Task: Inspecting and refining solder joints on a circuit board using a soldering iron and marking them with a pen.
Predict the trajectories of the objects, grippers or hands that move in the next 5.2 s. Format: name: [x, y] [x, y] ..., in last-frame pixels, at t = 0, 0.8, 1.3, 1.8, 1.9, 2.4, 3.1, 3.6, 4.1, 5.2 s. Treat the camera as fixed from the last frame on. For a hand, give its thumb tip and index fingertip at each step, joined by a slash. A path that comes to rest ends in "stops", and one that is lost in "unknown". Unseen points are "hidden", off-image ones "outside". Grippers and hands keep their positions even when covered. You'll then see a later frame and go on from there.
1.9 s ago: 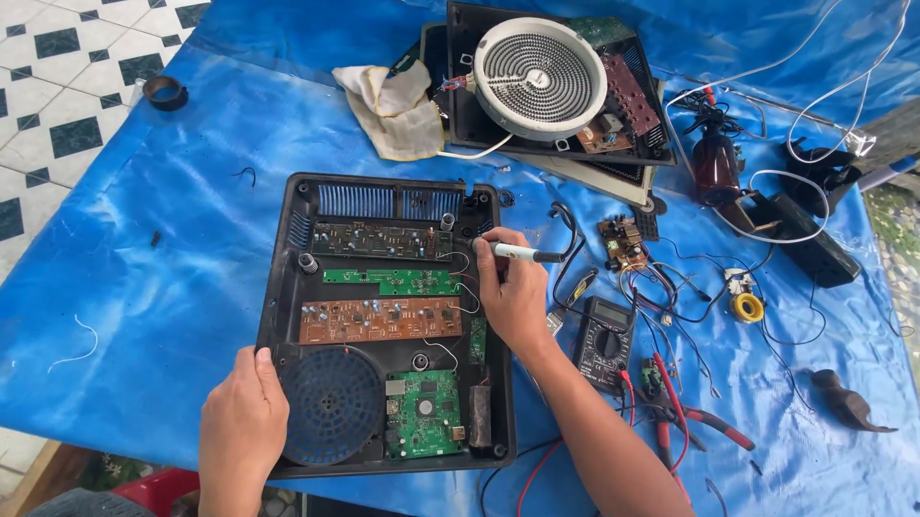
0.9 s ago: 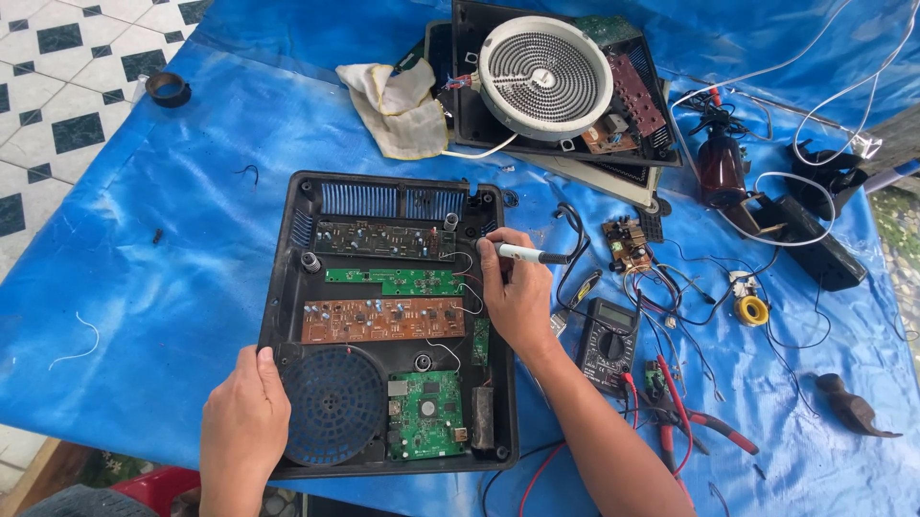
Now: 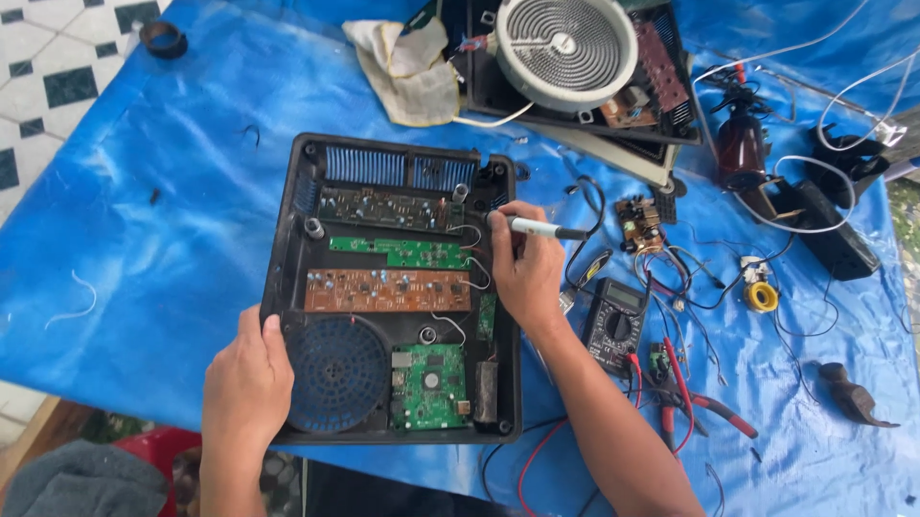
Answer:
white and grey soldering iron: [536, 228] [587, 209] [542, 218] [528, 222] stops
right hand: [496, 220]/[500, 217] [538, 205]/[537, 207] [502, 224]/[504, 227] [489, 229]/[489, 229] [489, 229]/[490, 229] [485, 231]/[488, 230] [485, 230]/[488, 229] [486, 237]/[495, 235] stops

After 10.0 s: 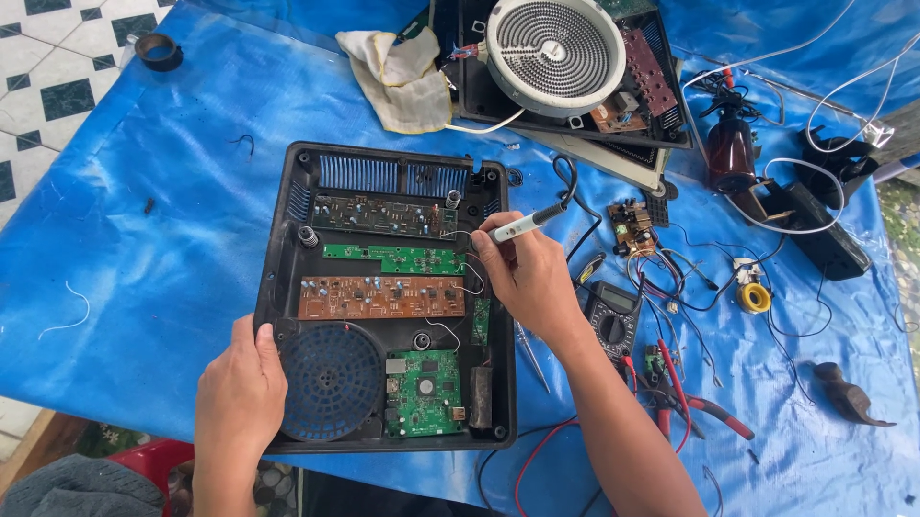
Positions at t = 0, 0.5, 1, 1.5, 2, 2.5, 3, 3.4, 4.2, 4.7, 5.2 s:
right hand: [478, 241]/[485, 243] [478, 240]/[486, 243] [474, 241]/[484, 227] [472, 235]/[478, 228] [469, 236]/[475, 227] [464, 242]/[474, 231] [470, 237]/[480, 227] [470, 238]/[481, 228] [459, 259]/[464, 247] stops

